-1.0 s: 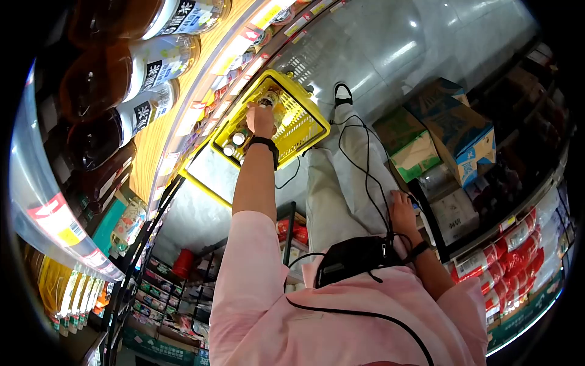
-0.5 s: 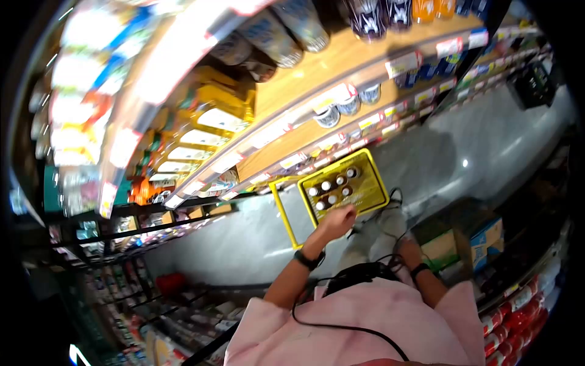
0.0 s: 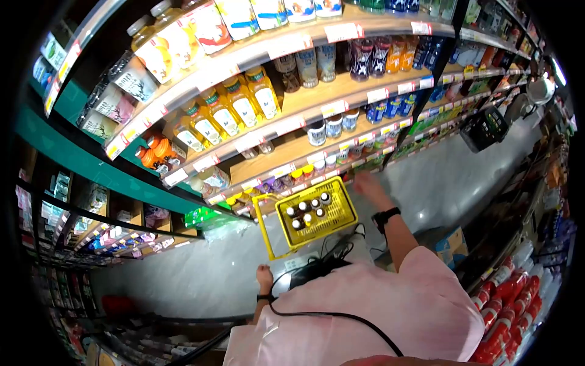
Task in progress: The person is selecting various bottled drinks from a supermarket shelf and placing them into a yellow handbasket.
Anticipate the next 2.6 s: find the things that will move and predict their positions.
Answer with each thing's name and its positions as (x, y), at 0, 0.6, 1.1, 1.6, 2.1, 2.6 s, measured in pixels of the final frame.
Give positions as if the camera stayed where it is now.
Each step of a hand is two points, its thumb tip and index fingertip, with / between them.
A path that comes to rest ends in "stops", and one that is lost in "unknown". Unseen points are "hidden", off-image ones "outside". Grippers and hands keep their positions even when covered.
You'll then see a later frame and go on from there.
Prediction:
Suntory jasmine oolong tea bottle with blue and white label: (326, 61) (327, 61) (338, 60) (316, 134) (252, 257) (243, 252)
left hand: (266, 261)/(269, 263) (281, 275)/(284, 277) (282, 281)/(284, 282) (225, 226)/(231, 224) (212, 227)/(223, 226) (186, 223)/(205, 214)
right hand: (355, 178)/(354, 181) (320, 54)/(338, 33) (332, 65)/(347, 52) (304, 149)/(310, 109) (250, 275)/(239, 250) (273, 296)/(256, 265)

